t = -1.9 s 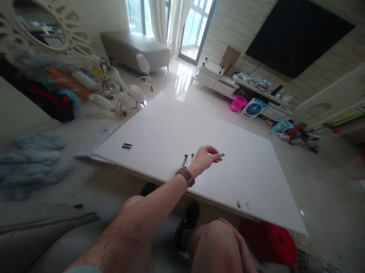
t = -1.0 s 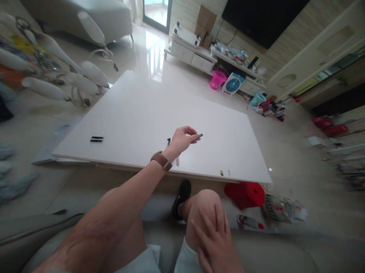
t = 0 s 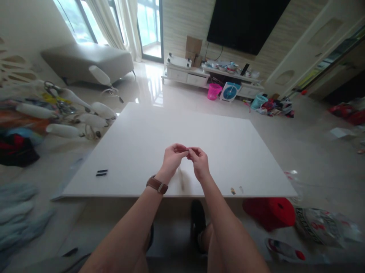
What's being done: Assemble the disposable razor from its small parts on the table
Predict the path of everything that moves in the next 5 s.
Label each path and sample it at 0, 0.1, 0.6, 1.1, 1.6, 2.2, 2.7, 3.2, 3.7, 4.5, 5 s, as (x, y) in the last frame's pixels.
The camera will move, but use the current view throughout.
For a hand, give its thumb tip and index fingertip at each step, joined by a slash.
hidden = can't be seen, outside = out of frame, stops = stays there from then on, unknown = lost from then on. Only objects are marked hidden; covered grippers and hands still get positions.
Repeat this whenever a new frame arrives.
small dark green strip: (188, 149) (188, 147) (191, 150) (189, 149) (190, 151) (255, 178) (262, 178) stops
black razor cartridge: (103, 171) (103, 171) (103, 171) (103, 171) (103, 171) (103, 171) (103, 171) (103, 171) (103, 171) (110, 177) (144, 165)
black razor cartridge: (102, 174) (102, 174) (102, 174) (102, 174) (102, 174) (102, 174) (102, 174) (102, 174) (102, 174) (109, 181) (142, 169)
left hand: (191, 152)/(186, 150) (191, 150)/(186, 148) (191, 148)/(187, 147) (189, 148)/(186, 147) (191, 149)/(190, 147) (215, 175)/(218, 172) (209, 171)/(212, 170) (207, 174)/(211, 172) (199, 164)/(203, 161) (169, 152)/(157, 127) (159, 150)/(145, 130)
right hand: (189, 150)/(189, 150) (189, 147)/(189, 147) (192, 150)/(192, 148) (190, 149)/(190, 148) (188, 151)/(190, 152) (254, 177)/(255, 178) (261, 179)/(262, 178) (258, 173)/(258, 168) (170, 172)/(164, 169) (112, 182)/(107, 179) (159, 157)/(162, 154)

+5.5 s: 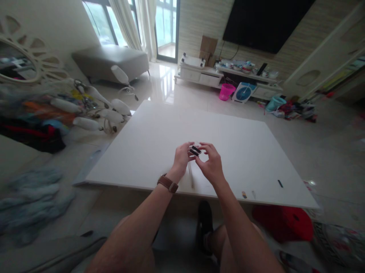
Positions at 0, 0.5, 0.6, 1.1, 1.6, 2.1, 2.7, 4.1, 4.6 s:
black razor cartridge: (196, 149) (208, 150) (208, 150) (203, 152) (202, 153) (202, 154) (201, 152) stops
black razor cartridge: (194, 152) (206, 152) (206, 154) (202, 155) (203, 157) (203, 157) (201, 156) stops
left hand: (191, 143)/(195, 144) (208, 144)/(211, 145) (209, 145)/(212, 147) (205, 148)/(208, 149) (204, 149)/(207, 150) (204, 148)/(208, 150) (203, 148)/(207, 148) stops
right hand: (198, 157)/(197, 150) (210, 153)/(207, 149) (211, 153)/(208, 150) (207, 154)/(204, 153) stops

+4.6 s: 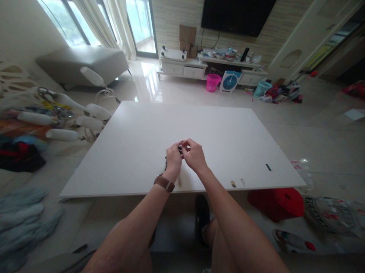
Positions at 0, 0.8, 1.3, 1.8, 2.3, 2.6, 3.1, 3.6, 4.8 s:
left hand: (180, 143)/(185, 142) (180, 145)/(185, 143) (182, 145)/(187, 145) (183, 144)/(187, 148) (183, 145)/(187, 150) (182, 145)/(187, 150) (182, 146)/(186, 151) (180, 145)/(185, 150) (172, 146)/(175, 154)
right hand: (184, 148)/(181, 148) (184, 150)/(179, 149) (185, 149)/(181, 149) (184, 149)/(181, 149) (184, 150)/(181, 150) (184, 150)/(181, 150) (181, 150)/(183, 151) (179, 149)/(179, 151) (172, 152)/(171, 154)

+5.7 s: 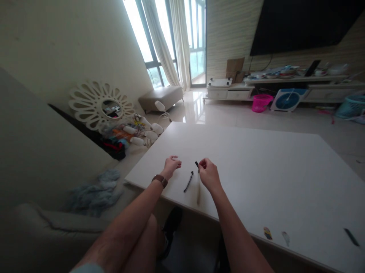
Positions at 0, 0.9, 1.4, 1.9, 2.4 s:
black razor cartridge: (197, 165) (206, 166) (219, 166) (226, 164) (223, 159)
black razor handle: (189, 182) (189, 182) (190, 177) (216, 173) (211, 163)
left hand: (181, 162)/(177, 157) (159, 167)/(156, 163) (190, 183)/(189, 181) (218, 171)/(213, 171) (215, 161)/(216, 164)
right hand: (200, 166)/(199, 167) (207, 166)/(207, 167) (221, 165)/(218, 163) (227, 162)/(228, 161) (224, 159)/(226, 158)

